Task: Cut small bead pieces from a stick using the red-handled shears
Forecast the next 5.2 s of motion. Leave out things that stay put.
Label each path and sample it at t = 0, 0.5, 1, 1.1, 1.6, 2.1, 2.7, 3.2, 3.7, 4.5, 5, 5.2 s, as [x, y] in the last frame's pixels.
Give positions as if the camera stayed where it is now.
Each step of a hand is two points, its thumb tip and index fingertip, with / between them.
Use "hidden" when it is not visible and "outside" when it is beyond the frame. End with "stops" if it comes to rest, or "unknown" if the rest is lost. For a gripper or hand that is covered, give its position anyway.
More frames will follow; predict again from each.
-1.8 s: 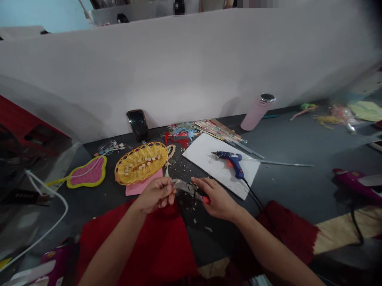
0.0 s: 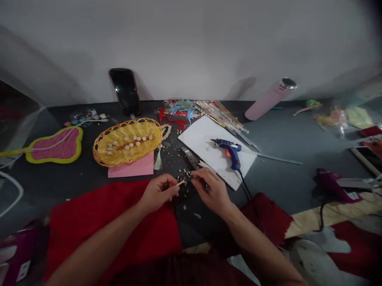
red-handled shears: [197, 163] [197, 163] [197, 163] [197, 163] [197, 163] [197, 163] [197, 163] [197, 163] [198, 163] [217, 171] [197, 172] [196, 173]
small pale stick: [180, 183] [182, 185] [181, 183] [182, 183] [182, 186] [182, 183] [182, 186] [170, 175] [171, 172] [170, 166] [171, 154] [168, 154]
left hand: [180, 188]/[176, 188] [181, 190]/[178, 191] [181, 188]/[179, 191] [181, 188]/[178, 191] [182, 191]/[178, 192] [180, 187]/[179, 192] [181, 190]/[178, 194] [172, 180]/[171, 181] [170, 175]/[171, 173] [171, 168]/[170, 165] [172, 159]/[169, 157] [171, 160]/[167, 157]
right hand: [194, 181]/[190, 174] [187, 186]/[184, 185] [188, 186]/[184, 188] [187, 186]/[183, 185] [187, 187]/[184, 188] [189, 185]/[187, 186] [189, 186]/[183, 182] [199, 175]/[196, 169] [199, 173]/[201, 170] [207, 185]/[204, 175] [198, 183]/[193, 179] [198, 183]/[193, 179]

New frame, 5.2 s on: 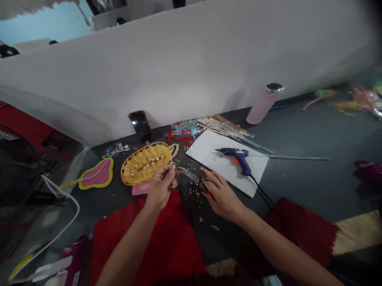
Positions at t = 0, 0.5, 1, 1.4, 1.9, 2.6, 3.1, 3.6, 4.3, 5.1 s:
red-handled shears: [198, 180] [199, 180] [198, 182] [197, 181] [198, 183] [201, 184] [201, 185] [200, 185] [201, 187] [202, 184]
small pale stick: [174, 167] [177, 170] [181, 174] [180, 173] [180, 176] [183, 176] [182, 177] [182, 179] [182, 182] [184, 176]
left hand: [176, 171]/[174, 169] [179, 173]/[177, 172] [182, 174]/[181, 174] [182, 174]/[180, 175] [183, 177]/[181, 179] [185, 177]/[183, 177] [184, 178]/[181, 181] [185, 180]/[181, 182] [185, 186]/[179, 187] [185, 179]/[181, 171]
right hand: [208, 191]/[202, 188] [208, 191]/[202, 188] [207, 192]/[200, 189] [207, 192]/[199, 190] [202, 194]/[200, 175] [213, 195]/[201, 179] [211, 195]/[199, 179] [213, 194]/[200, 180] [212, 196]/[198, 180] [214, 195]/[201, 177]

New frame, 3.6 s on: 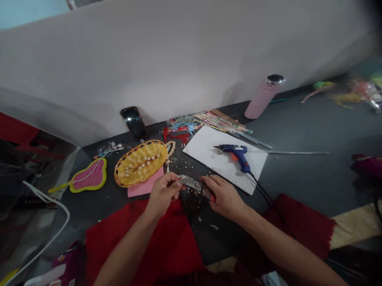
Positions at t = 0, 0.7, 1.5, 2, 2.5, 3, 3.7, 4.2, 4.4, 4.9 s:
left hand: [182, 181]/[179, 183] [182, 189]/[177, 189] [183, 181]/[178, 171] [180, 179]/[178, 173] [182, 179]/[180, 180] [181, 180]/[181, 183] [182, 182]/[182, 182] [181, 181]/[181, 183] [181, 181]/[180, 182] [183, 184]/[181, 186]

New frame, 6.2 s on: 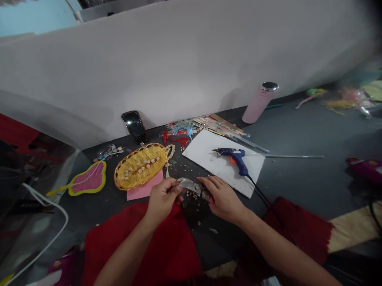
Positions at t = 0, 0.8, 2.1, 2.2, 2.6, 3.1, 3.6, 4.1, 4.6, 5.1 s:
left hand: [182, 186]/[181, 190] [183, 189]/[178, 195] [181, 187]/[178, 191] [181, 188]/[177, 192] [181, 188]/[178, 192] [181, 191]/[175, 196] [182, 187]/[179, 190] [181, 189]/[179, 193] [183, 189]/[179, 193] [182, 194]/[179, 199]

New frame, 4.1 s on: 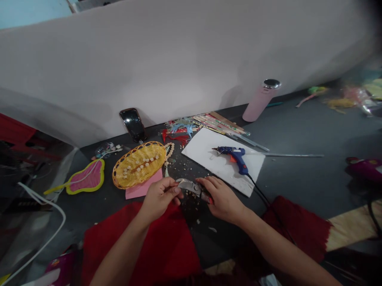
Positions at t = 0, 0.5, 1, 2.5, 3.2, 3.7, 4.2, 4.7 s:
red-handled shears: [198, 190] [198, 191] [199, 193] [221, 175] [237, 168] [229, 165] [219, 176] [220, 178]
small pale stick: [180, 184] [180, 183] [180, 188] [172, 194] [174, 196] [174, 197] [174, 197] [182, 197]
left hand: [180, 188]/[178, 192] [182, 188]/[178, 192] [181, 193]/[178, 198] [172, 197]/[172, 202] [172, 199]/[174, 203] [174, 200]/[175, 204] [174, 200]/[176, 202] [178, 198]/[180, 198]
right hand: [211, 199]/[196, 182] [211, 199]/[197, 184] [210, 201]/[195, 185] [231, 187]/[223, 171] [252, 177]/[239, 164] [233, 174]/[232, 161] [218, 184]/[219, 170] [187, 198]/[184, 200]

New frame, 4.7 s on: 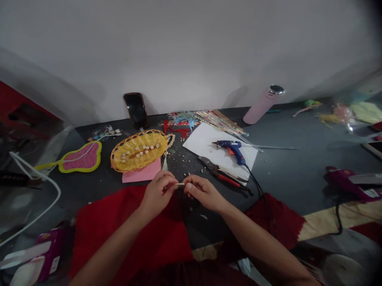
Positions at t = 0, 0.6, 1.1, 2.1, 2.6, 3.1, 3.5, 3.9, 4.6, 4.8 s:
left hand: [177, 185]/[179, 185] [182, 188]/[181, 190] [180, 188]/[181, 189] [181, 188]/[181, 192] [182, 188]/[181, 192] [183, 189]/[181, 193] [184, 189]/[182, 193] [178, 182]/[177, 186] stops
right hand: [186, 185]/[183, 187] [185, 187]/[183, 188] [186, 184]/[184, 187] [185, 186]/[183, 188] [186, 187]/[183, 189] [187, 187]/[184, 190] [188, 187]/[185, 190] [191, 185]/[185, 183] [223, 178]/[223, 176] [222, 176]/[221, 175]

